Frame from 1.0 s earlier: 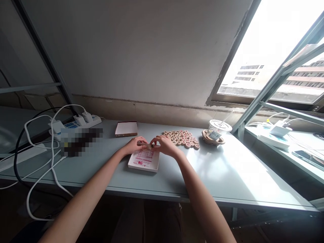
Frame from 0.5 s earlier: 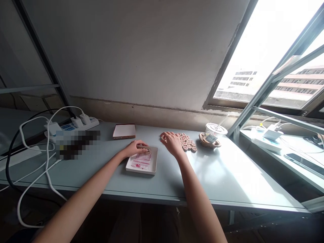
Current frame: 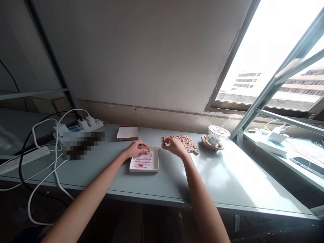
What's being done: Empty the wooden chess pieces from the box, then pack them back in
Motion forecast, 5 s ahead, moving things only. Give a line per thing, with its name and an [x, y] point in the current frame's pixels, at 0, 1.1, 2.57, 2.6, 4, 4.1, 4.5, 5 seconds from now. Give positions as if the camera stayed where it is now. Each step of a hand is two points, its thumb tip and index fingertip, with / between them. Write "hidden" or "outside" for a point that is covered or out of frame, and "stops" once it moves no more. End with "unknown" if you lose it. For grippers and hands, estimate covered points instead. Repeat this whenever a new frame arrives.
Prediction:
round wooden chess piece: [165, 144] [154, 153] stops
round wooden chess piece: hidden hidden hidden hidden hidden hidden [161, 145] [148, 154]
left hand: [149, 150]/[148, 148] [145, 144]/[145, 146] [143, 153]/[147, 146] [143, 153]/[147, 146] [146, 154]/[148, 148] [146, 155]/[148, 148] [146, 152]/[148, 148] [149, 149]/[149, 150]
right hand: [162, 145]/[164, 144] [175, 147]/[173, 147] [166, 145]/[166, 141] [166, 145]/[165, 141] [156, 145]/[155, 143] [166, 144]/[164, 142] [160, 146]/[161, 144] [150, 157]/[149, 153]

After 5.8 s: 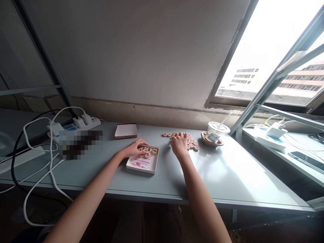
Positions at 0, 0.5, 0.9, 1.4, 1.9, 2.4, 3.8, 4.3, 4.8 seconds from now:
open chess box tray: [142, 161] [142, 160] [143, 161] [142, 162] [144, 160] [143, 160] [145, 154] stops
round wooden chess piece: hidden [171, 142] [155, 147] [152, 157] [153, 154] [153, 151] stops
round wooden chess piece: hidden hidden hidden hidden hidden hidden [168, 140] [162, 142] [146, 151]
left hand: [148, 153]/[149, 148] [148, 153]/[149, 148] [148, 153]/[149, 148] [148, 153]/[149, 147] [147, 153]/[148, 147] [142, 144]/[140, 146] [139, 142]/[139, 144] stops
right hand: [173, 142]/[172, 143] [173, 143]/[171, 144] [156, 149]/[154, 146] [154, 158]/[151, 158] [151, 152]/[150, 148] [164, 141]/[162, 137] [167, 138]/[169, 133] [161, 141]/[162, 139] [147, 155]/[145, 152]

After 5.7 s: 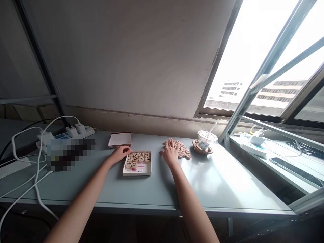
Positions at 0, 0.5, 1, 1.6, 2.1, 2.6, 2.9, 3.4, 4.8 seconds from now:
round wooden chess piece: hidden [153, 152] [140, 162] stops
round wooden chess piece: hidden hidden hidden [168, 154] [155, 161] [147, 166] stops
left hand: [132, 150]/[131, 152] [132, 150]/[131, 152] [139, 154]/[139, 152] [141, 162]/[141, 152] [140, 163]/[140, 153] [140, 163]/[140, 153] [140, 163]/[140, 153] [136, 150]/[137, 152] [136, 151]/[137, 152]
right hand: [162, 150]/[165, 142] [153, 151]/[153, 147] [140, 168]/[141, 164] [167, 153]/[166, 150] [153, 162]/[154, 157] [145, 165]/[145, 168] [145, 166]/[144, 168] [168, 158]/[166, 155] [161, 148]/[163, 143]

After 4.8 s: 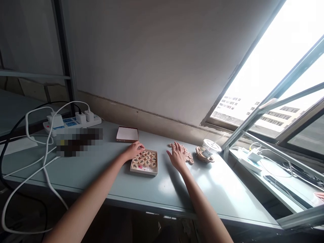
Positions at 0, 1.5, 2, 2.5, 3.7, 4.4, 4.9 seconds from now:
round wooden chess piece: hidden hidden hidden hidden [171, 149] [146, 166] [147, 169]
left hand: [144, 148]/[144, 150] [145, 148]/[144, 150] [145, 148]/[144, 150] [145, 148]/[144, 149] [146, 148]/[144, 149] [149, 162]/[151, 151] [151, 162]/[151, 146]
right hand: [168, 150]/[170, 145] [143, 165]/[141, 162] [142, 168]/[142, 164] [144, 167]/[143, 165] [171, 149]/[171, 143] [150, 168]/[150, 166] [174, 158]/[176, 150]

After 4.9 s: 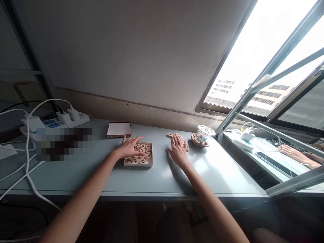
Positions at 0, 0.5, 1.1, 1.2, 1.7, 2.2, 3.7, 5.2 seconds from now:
round wooden chess piece: hidden [167, 139] [149, 158] [149, 159] [148, 160] stops
left hand: [145, 154]/[144, 139] [145, 162]/[149, 143] [144, 162]/[148, 145] [144, 162]/[147, 145] [143, 163]/[146, 145] [137, 141]/[135, 141] [138, 143]/[135, 144] [141, 143]/[140, 144]
right hand: [168, 147]/[170, 139] [167, 138]/[165, 139] [148, 160]/[148, 158] [149, 161]/[148, 159] [150, 167]/[146, 161] [164, 136]/[166, 134] [170, 139]/[171, 135] [169, 139]/[165, 139]

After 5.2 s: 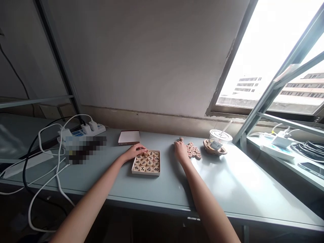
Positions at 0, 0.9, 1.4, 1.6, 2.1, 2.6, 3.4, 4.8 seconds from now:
round wooden chess piece: [176, 144] [152, 152] stops
round wooden chess piece: [181, 139] [181, 139] [181, 139] [177, 142] [168, 148] [158, 152] stops
right hand: [177, 147]/[173, 146] [153, 156]/[151, 150] [160, 147]/[158, 144] [173, 144]/[174, 137] [169, 148]/[166, 148] [157, 153]/[155, 151] [156, 156]/[155, 152] [167, 150]/[166, 148]

